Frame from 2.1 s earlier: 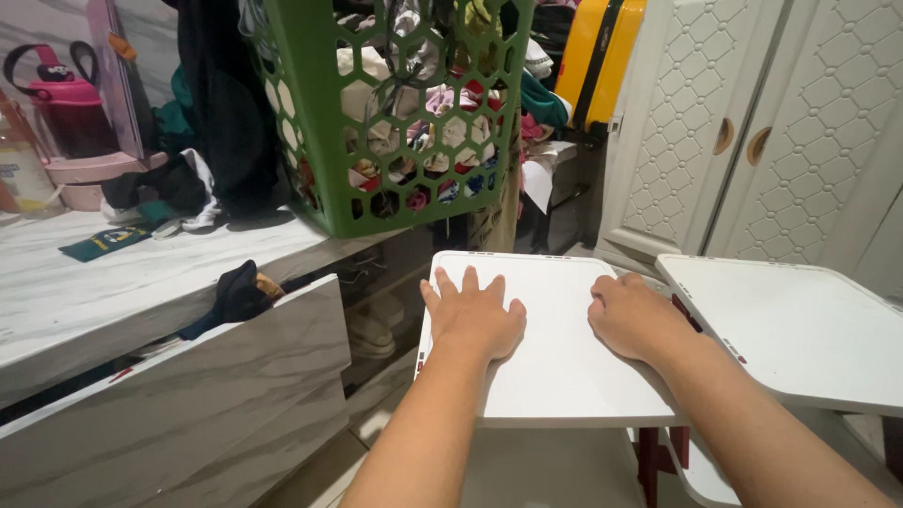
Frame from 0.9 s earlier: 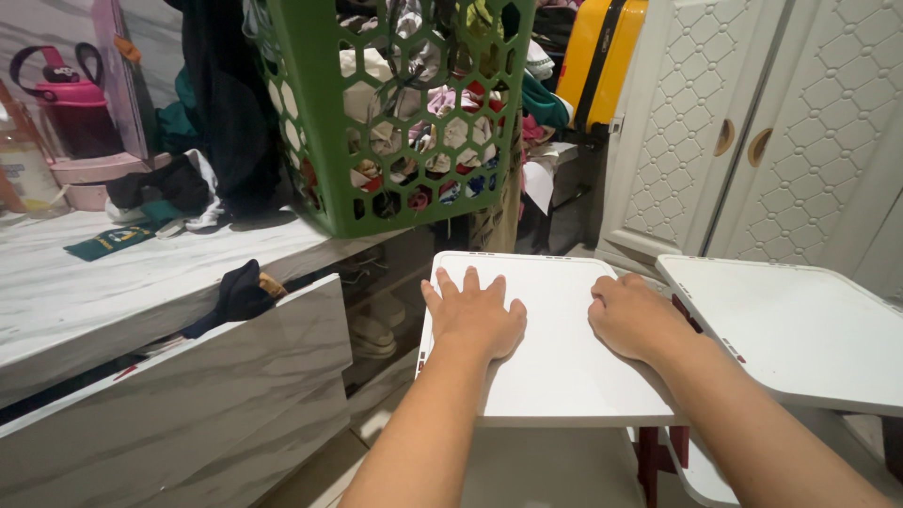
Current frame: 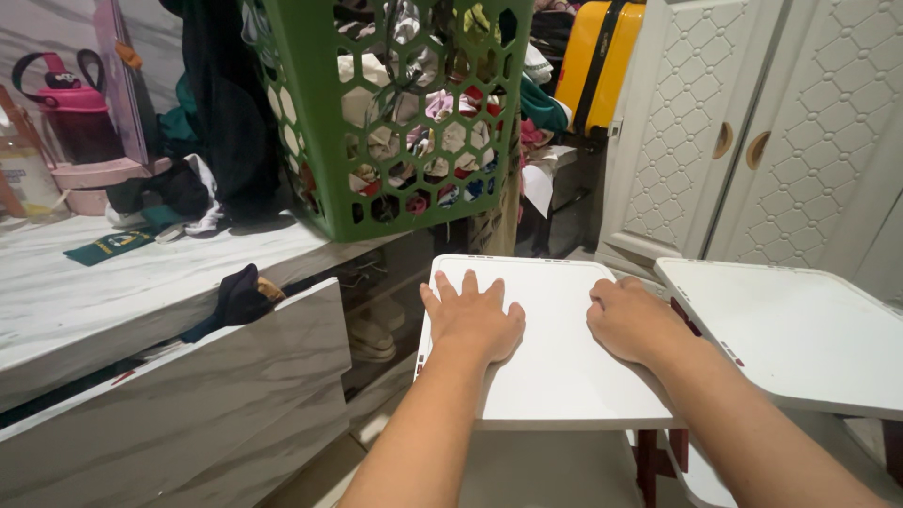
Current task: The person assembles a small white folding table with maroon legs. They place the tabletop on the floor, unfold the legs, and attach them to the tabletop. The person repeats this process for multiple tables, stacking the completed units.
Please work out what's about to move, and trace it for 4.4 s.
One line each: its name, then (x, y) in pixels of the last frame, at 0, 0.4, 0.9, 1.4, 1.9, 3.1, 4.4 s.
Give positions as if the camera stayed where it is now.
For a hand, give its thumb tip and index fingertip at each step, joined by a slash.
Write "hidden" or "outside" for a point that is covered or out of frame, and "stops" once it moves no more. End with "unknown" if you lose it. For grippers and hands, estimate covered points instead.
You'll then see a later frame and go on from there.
white square tabletop panel: (547, 339) (547, 339) (547, 339) (547, 339) (544, 341) (539, 345) (522, 336)
maroon X-shaped leg: hidden hidden hidden hidden hidden (416, 459) (419, 377)
right hand: (599, 307)/(598, 295) (600, 307)/(599, 294) (600, 306)/(598, 292) (597, 305)/(597, 294) (597, 311)/(598, 302) (589, 325)/(625, 301) (482, 362)/(411, 306)

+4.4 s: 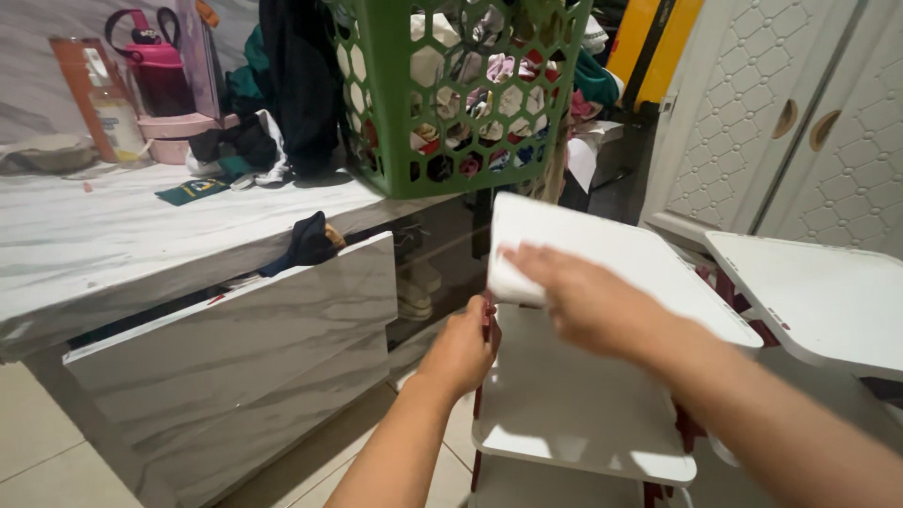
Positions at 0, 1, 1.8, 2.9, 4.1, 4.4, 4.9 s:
white square tabletop panel: (614, 268) (595, 243) (401, 337) (342, 472) outside outside outside
maroon X-shaped leg: (488, 319) (484, 350) hidden (508, 309) stops
left hand: (492, 324)/(485, 316) (479, 345)/(481, 287) (310, 336)/(334, 334) (284, 490)/(301, 481) outside outside (399, 430)/(402, 392)
right hand: (563, 299)/(500, 244) (555, 300)/(486, 263) (428, 339)/(429, 285) (404, 452)/(398, 414) outside outside (405, 452)/(392, 423)

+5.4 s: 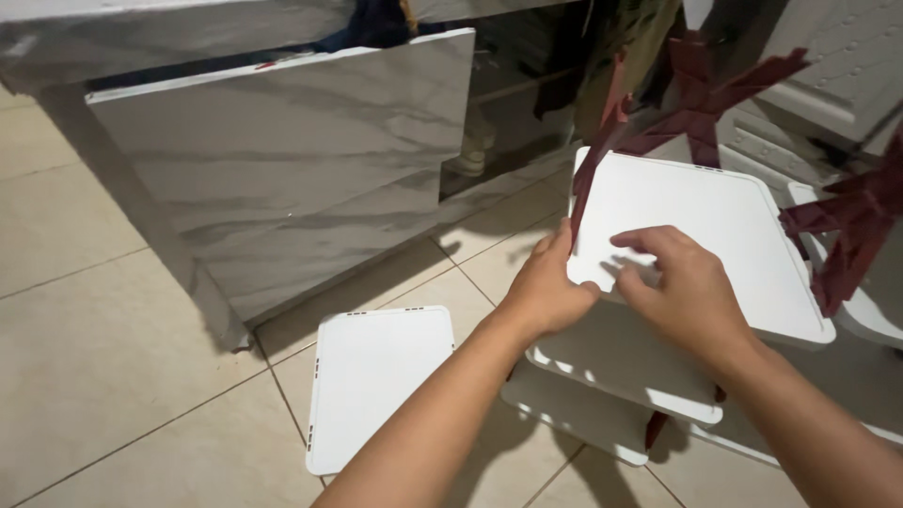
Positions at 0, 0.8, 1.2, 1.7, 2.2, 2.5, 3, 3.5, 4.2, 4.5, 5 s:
maroon X-shaped leg: (597, 152) (597, 152) (617, 124) (625, 144) (635, 139) (639, 138) (637, 138) (631, 142) (631, 147) stops
left hand: (593, 284)/(569, 213) (625, 238)/(593, 167) (636, 200)/(610, 150) (614, 239)/(610, 223) (607, 242)/(603, 228) (607, 243)/(600, 225) (594, 245)/(595, 225) (597, 243)/(596, 211) (596, 243)/(597, 222) (604, 238)/(600, 232) (619, 246)/(604, 241)
right hand: (625, 276)/(617, 242) (676, 239)/(682, 197) (653, 175)/(685, 118) (598, 192)/(610, 204) (604, 187)/(611, 200) (604, 185)/(611, 198) (602, 185)/(607, 206) (603, 172)/(627, 155) (609, 162)/(623, 141) (612, 167)/(626, 140) (616, 165)/(633, 137)

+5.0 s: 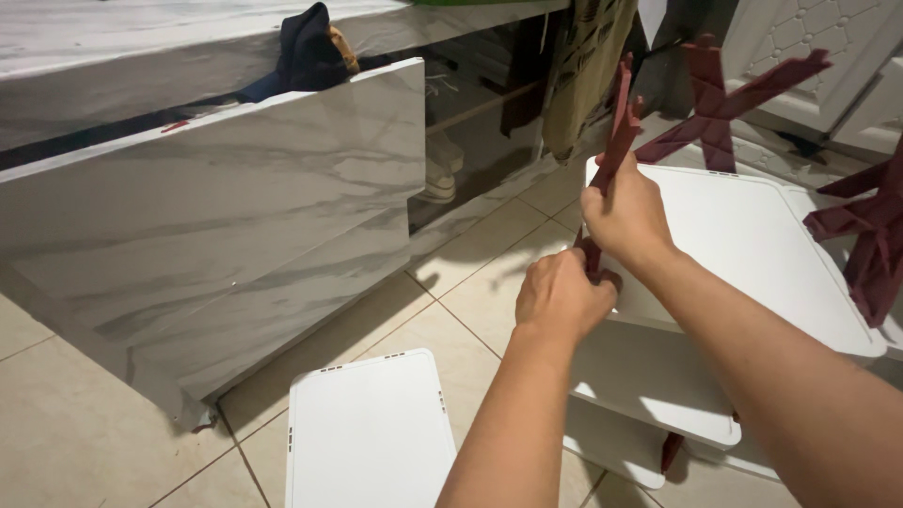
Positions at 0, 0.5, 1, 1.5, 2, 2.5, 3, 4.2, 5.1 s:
maroon X-shaped leg: (610, 167) (619, 163) (628, 163) (607, 162) (631, 138) (640, 131) (610, 139) (502, 218) (504, 348)
left hand: (607, 282)/(589, 276) (611, 276)/(595, 257) (621, 280)/(600, 273) (596, 257)/(584, 234) (620, 235)/(591, 180) (620, 191)/(621, 169) (603, 190)/(605, 175) (512, 239)/(499, 200) (487, 370)/(487, 361)
right hand: (591, 190)/(605, 158) (602, 171)/(606, 163) (613, 175)/(622, 156) (619, 211)/(619, 161) (612, 246)/(604, 206) (613, 233)/(609, 193) (599, 236)/(595, 194) (595, 246)/(586, 208) (548, 384)/(532, 353)

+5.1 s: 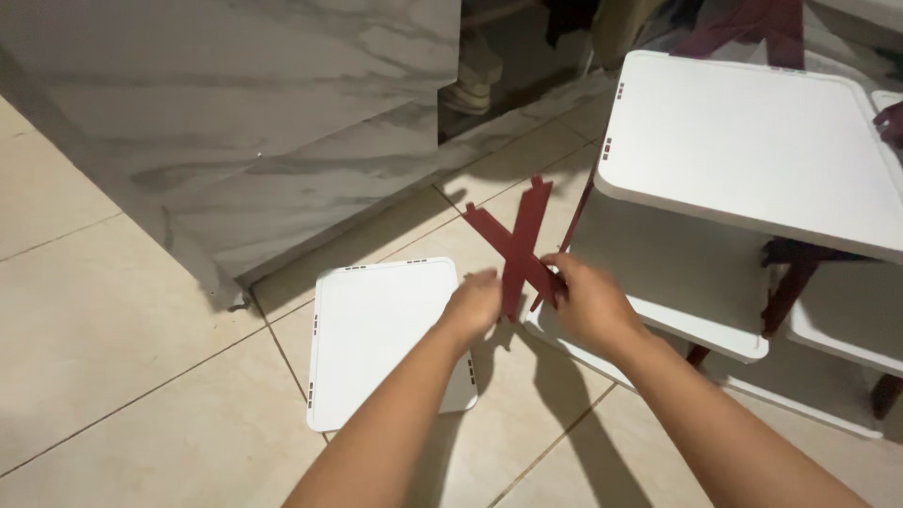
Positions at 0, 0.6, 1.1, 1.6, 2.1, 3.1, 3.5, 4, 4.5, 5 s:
white square tabletop panel: (389, 341) (391, 335) (366, 336) (368, 329) stops
maroon X-shaped leg: (518, 254) (497, 306) (480, 315) (477, 315) (489, 326) stops
maroon X-shaped leg: (890, 124) (890, 124) (890, 124) (890, 124) (890, 124) (890, 124) (890, 124) (878, 136) outside outside
left hand: (499, 278)/(500, 272) (425, 383)/(446, 343) (403, 385)/(415, 344) (445, 349)/(440, 316) (491, 296)/(487, 277) (662, 194)/(642, 202) (815, 195)/(783, 195) outside/(901, 184) outside/(881, 195) (868, 236)/(847, 185)
right hand: (560, 293)/(547, 262) (527, 323)/(519, 306) (519, 333)/(501, 314) (511, 319)/(497, 294) (535, 270)/(505, 247) (812, 166)/(776, 133) outside (895, 197)/(898, 206) outside outside

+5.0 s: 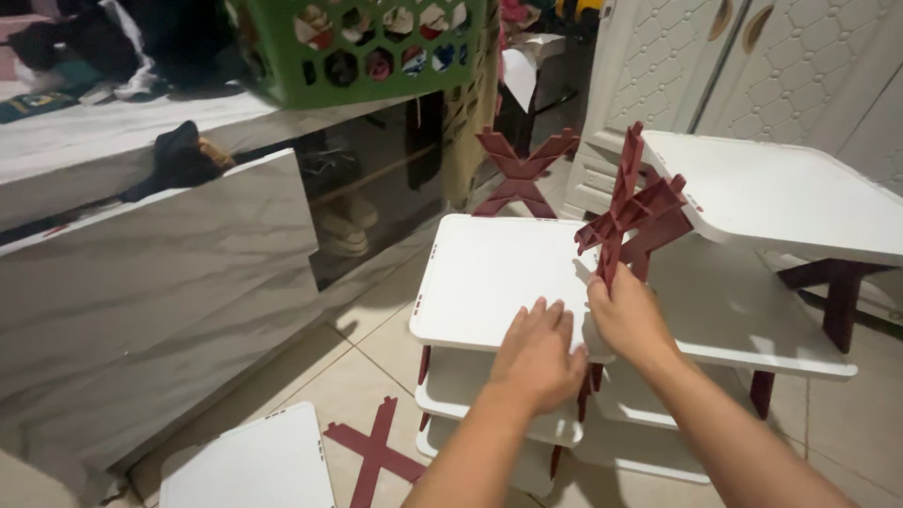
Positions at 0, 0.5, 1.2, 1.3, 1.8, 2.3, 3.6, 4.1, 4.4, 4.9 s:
maroon X-shaped leg: (621, 219) (466, 233) (313, 318) (310, 332) (322, 381) (348, 411) (341, 428) stops
left hand: (575, 350)/(564, 313) (485, 287)/(466, 255) (300, 341)/(315, 331) (297, 355)/(313, 340) (327, 407)/(317, 375) (354, 462)/(349, 441) (368, 365)/(369, 344) (484, 308)/(468, 270) (507, 302)/(484, 265) (517, 319)/(472, 270)
right hand: (596, 276)/(600, 278) (487, 320)/(506, 300) (363, 352)/(374, 317) (353, 370)/(365, 335) (359, 423)/(366, 395) (386, 441)/(393, 418) (399, 412)/(391, 397) (511, 297)/(510, 278) (537, 281)/(541, 260) (543, 268)/(561, 230)

